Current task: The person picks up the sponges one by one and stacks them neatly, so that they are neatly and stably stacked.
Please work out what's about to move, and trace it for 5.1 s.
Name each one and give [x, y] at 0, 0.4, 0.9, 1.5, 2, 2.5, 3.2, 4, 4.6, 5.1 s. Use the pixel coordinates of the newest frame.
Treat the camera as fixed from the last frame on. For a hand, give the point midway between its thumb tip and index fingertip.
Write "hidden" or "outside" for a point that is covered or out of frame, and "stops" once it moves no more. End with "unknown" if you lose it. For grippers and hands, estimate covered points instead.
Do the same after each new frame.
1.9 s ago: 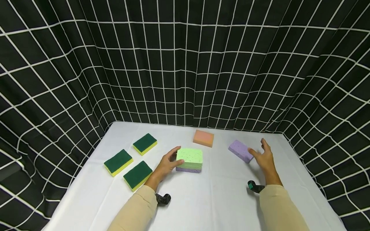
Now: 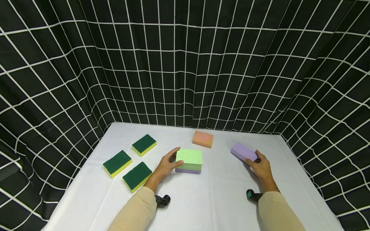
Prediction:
purple sponge: [244, 153] [248, 154] [251, 152] [252, 144] [245, 140] [234, 139] [207, 142] [190, 149] [189, 153] [189, 153]
right hand: [256, 155] [260, 156] [263, 155] [265, 147] [258, 143] [247, 142] [219, 144] [202, 149] [200, 153] [200, 153]

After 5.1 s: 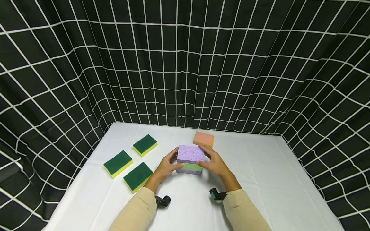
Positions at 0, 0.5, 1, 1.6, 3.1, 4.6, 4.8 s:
right hand: [201, 154] [202, 154] [202, 154] [203, 153] [221, 126] [215, 142] [214, 142]

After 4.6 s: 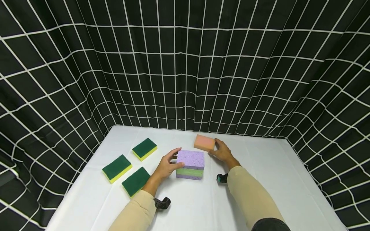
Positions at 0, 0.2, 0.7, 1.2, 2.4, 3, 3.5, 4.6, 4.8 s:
orange sponge: [205, 143] [204, 143] [206, 144] [212, 143] [209, 135] [196, 143] [191, 152] [191, 155] [191, 155]
right hand: [216, 145] [216, 145] [218, 144] [225, 142] [224, 137] [212, 144] [205, 151] [204, 155] [204, 155]

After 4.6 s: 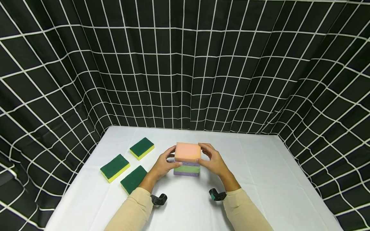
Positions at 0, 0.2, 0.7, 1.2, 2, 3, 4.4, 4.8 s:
left hand: [183, 154] [183, 154] [183, 154] [180, 151] [134, 147] [132, 173] [130, 185] [125, 179]

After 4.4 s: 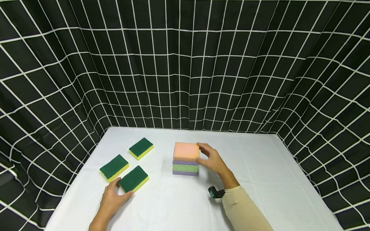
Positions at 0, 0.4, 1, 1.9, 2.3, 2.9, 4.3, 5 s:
green and yellow scouring sponge: [134, 180] [129, 174] [129, 161] [145, 145] [153, 143] [170, 142] [185, 147] [186, 148]
left hand: [129, 185] [124, 178] [123, 164] [138, 147] [148, 143] [163, 142] [179, 144] [181, 144]

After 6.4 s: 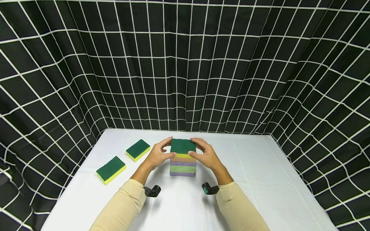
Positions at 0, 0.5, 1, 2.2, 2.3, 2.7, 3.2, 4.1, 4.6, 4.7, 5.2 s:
green and yellow scouring sponge: [111, 170] [111, 170] [111, 170] [111, 170] [111, 170] [111, 170] [111, 170] [111, 169] [108, 166] [108, 166] [107, 159]
left hand: [178, 145] [168, 140] [147, 137] [99, 153] [99, 155] [103, 163] [103, 166] [106, 175] [102, 172] [101, 171] [100, 163]

